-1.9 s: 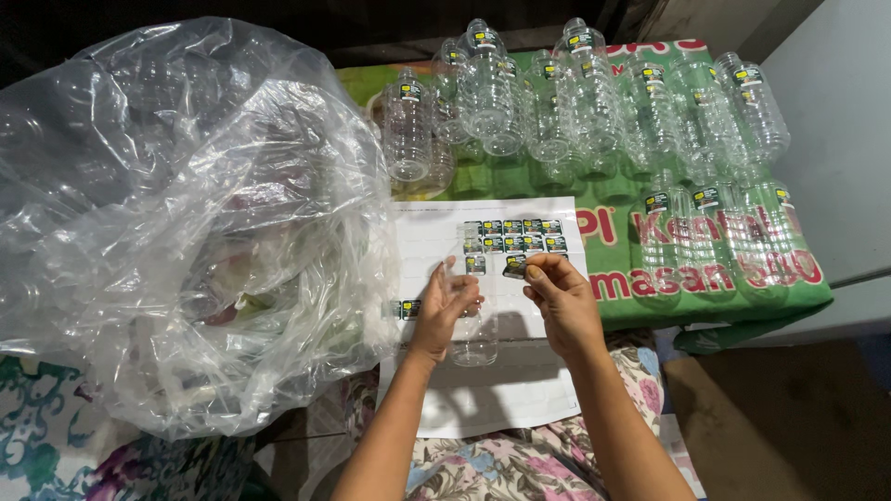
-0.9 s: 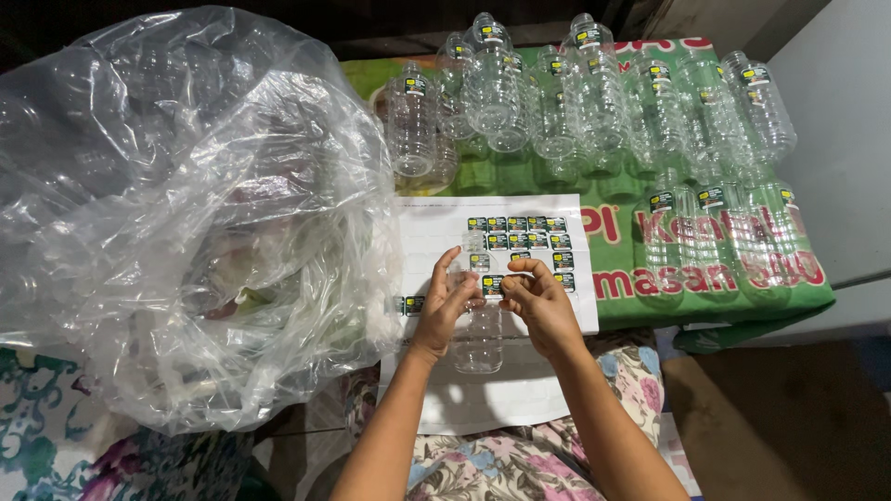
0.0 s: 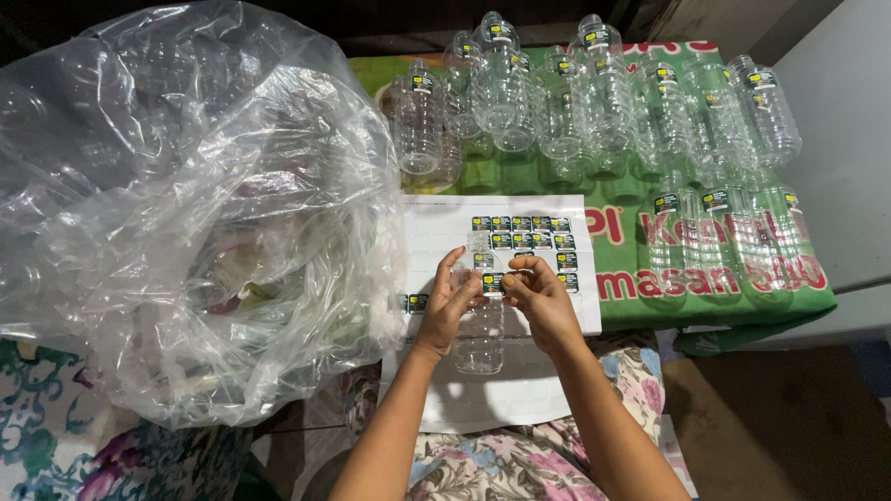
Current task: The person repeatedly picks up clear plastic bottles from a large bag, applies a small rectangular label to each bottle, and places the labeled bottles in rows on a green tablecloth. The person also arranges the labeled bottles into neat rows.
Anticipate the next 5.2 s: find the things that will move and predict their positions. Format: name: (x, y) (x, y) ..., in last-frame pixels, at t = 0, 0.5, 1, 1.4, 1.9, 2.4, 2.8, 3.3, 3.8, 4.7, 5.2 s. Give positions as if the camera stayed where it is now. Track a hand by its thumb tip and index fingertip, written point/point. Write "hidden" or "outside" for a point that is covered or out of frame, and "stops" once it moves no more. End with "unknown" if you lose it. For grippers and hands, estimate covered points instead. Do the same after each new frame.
clear plastic bottle: (479, 310) (479, 312) (479, 311) (479, 311) (479, 311) (479, 310) (472, 311) (473, 312) (473, 311) (580, 245) (614, 234)
small black and yellow label: (493, 283) (493, 283) (493, 282) (493, 282) (493, 282) (487, 281) (478, 280) (481, 283) (478, 282) (580, 221) (609, 210)
left hand: (475, 278)/(465, 249) (475, 280)/(465, 249) (475, 280)/(465, 249) (478, 282)/(465, 249) (479, 283)/(465, 249) (473, 279)/(460, 250) (459, 278)/(455, 250) (464, 282)/(458, 249) (460, 282)/(456, 249) (493, 274)/(483, 247) (497, 276)/(486, 251)
right hand: (507, 279)/(511, 266) (506, 278)/(511, 266) (506, 277)/(512, 267) (507, 277)/(512, 266) (506, 276)/(510, 266) (518, 270)/(517, 264) (508, 271)/(511, 262) (497, 275)/(501, 262) (496, 285)/(499, 268) (563, 284)/(609, 242) (597, 262)/(640, 232)

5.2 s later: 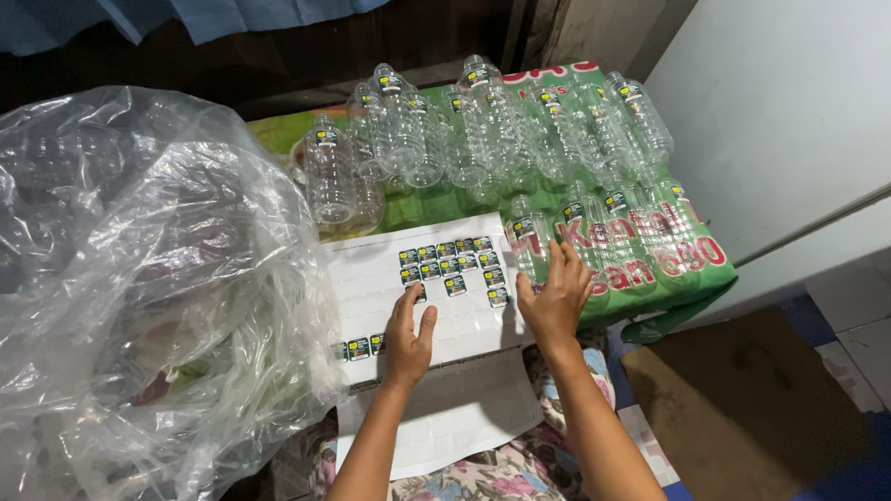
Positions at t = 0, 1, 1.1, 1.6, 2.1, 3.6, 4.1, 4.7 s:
clear plastic bottle: hidden hidden hidden hidden hidden (310, 315) (394, 313) (356, 308)
left hand: (432, 307)/(418, 284) (328, 317)/(324, 305) (281, 323)/(271, 311) (169, 318)/(137, 294) (181, 303)/(158, 285) (295, 314)/(262, 292) (396, 311)/(379, 281) (330, 305)/(360, 286)
right hand: (523, 276)/(554, 242) (365, 319)/(360, 295) (326, 330)/(311, 311) (250, 294)/(231, 267) (196, 296)/(175, 266) (323, 377)/(333, 310) (440, 346)/(442, 330) (456, 325)/(456, 314)

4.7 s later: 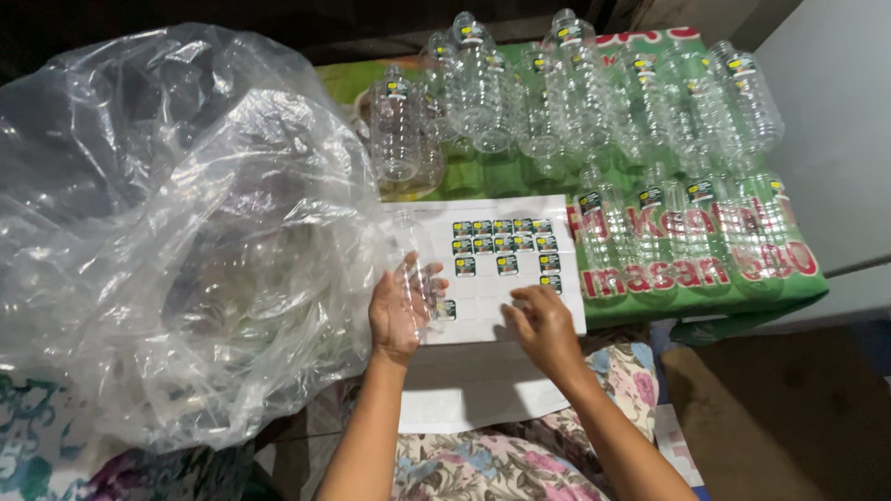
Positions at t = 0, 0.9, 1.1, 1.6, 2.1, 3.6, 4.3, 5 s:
clear plastic bottle: (411, 278) (400, 282) (399, 282) (400, 284) (400, 285) (400, 284) (400, 283) (442, 262)
left hand: (386, 272)/(416, 257) (377, 266)/(408, 252) (377, 265)/(409, 253) (379, 267)/(408, 253) (380, 267)/(408, 252) (378, 267)/(408, 253) (379, 268)/(409, 252) (444, 265)/(415, 234)
right hand: (510, 310)/(511, 298) (472, 270)/(477, 254) (472, 270)/(473, 257) (472, 270)/(477, 261) (471, 269)/(478, 262) (470, 270)/(476, 265) (470, 271)/(475, 263) (469, 294)/(484, 256)

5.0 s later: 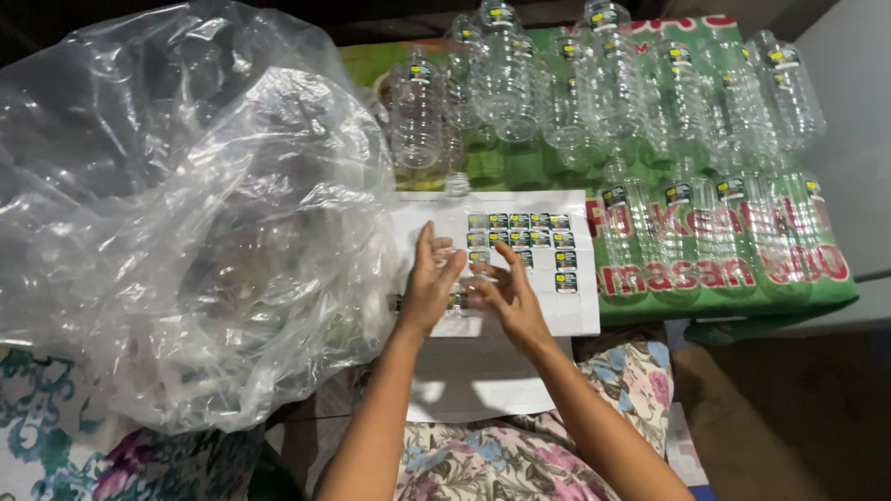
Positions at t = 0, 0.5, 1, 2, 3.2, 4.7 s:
clear plastic bottle: (458, 250) (559, 236) stops
left hand: (460, 254)/(431, 222) (496, 259)/(492, 240) (492, 255)/(489, 248) (485, 258)/(490, 251) stops
right hand: (484, 284)/(500, 246) (527, 269)/(584, 232) stops

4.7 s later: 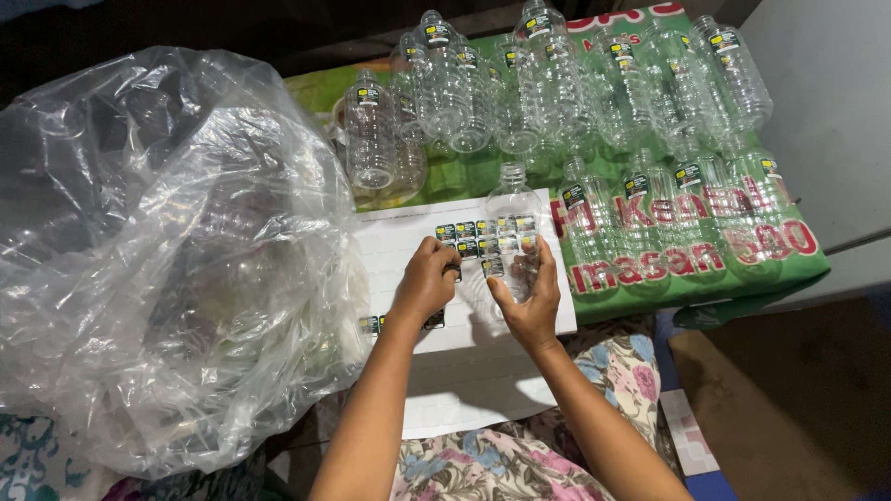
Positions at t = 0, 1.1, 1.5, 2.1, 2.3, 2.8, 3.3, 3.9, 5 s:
clear plastic bottle: (512, 242) (510, 243) (510, 244) (508, 245) (508, 245) (508, 246) (448, 289) (456, 321) (476, 356)
small black and yellow label: (452, 270) (453, 271) (452, 272) (449, 275) (446, 275) (443, 266) (467, 301) (480, 327) (505, 253)
left hand: (454, 274)/(457, 264) (449, 272)/(449, 263) (452, 271)/(460, 261) (446, 267)/(448, 266) (445, 267)/(444, 268) (438, 267)/(440, 261) (456, 316)/(450, 292) (468, 345)/(472, 315) (462, 347)/(450, 281)
right hand: (490, 279)/(539, 236) (489, 280)/(539, 237) (489, 280)/(538, 238) (489, 281)/(536, 237) (489, 281)/(537, 237) (488, 280)/(536, 237) (460, 337)/(482, 273) (488, 331)/(491, 318) (498, 303)/(515, 263)

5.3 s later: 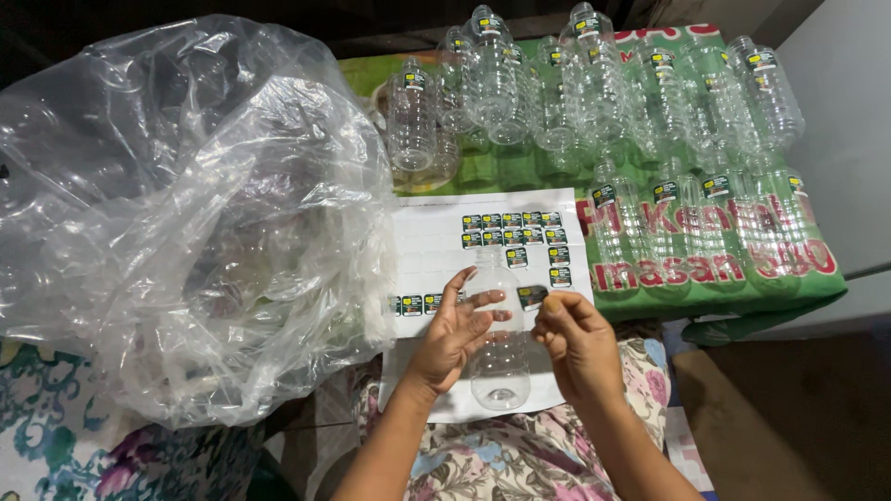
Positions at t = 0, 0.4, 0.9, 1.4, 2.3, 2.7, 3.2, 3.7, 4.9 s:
clear plastic bottle: (497, 334) (500, 353) (493, 348) (503, 353) (494, 325) (493, 324) (493, 325) (492, 325) (483, 323)
small black and yellow label: (532, 295) (534, 288) (525, 286) (543, 287) (516, 306) (503, 300) (500, 302) (500, 303) (490, 304)
left hand: (487, 317)/(475, 269) (482, 357)/(518, 297) (475, 351)/(507, 293) (486, 356)/(520, 296) (485, 302)/(474, 265) (482, 302)/(471, 260) (483, 303)/(470, 261) (484, 303)/(472, 261) (471, 298)/(464, 258)
right hand: (557, 302)/(550, 302) (551, 303)/(543, 294) (556, 291)/(554, 278) (550, 289)/(550, 289) (534, 308)/(532, 294) (520, 301)/(527, 283) (516, 301)/(525, 288) (515, 302)/(524, 288) (526, 297)/(531, 283)

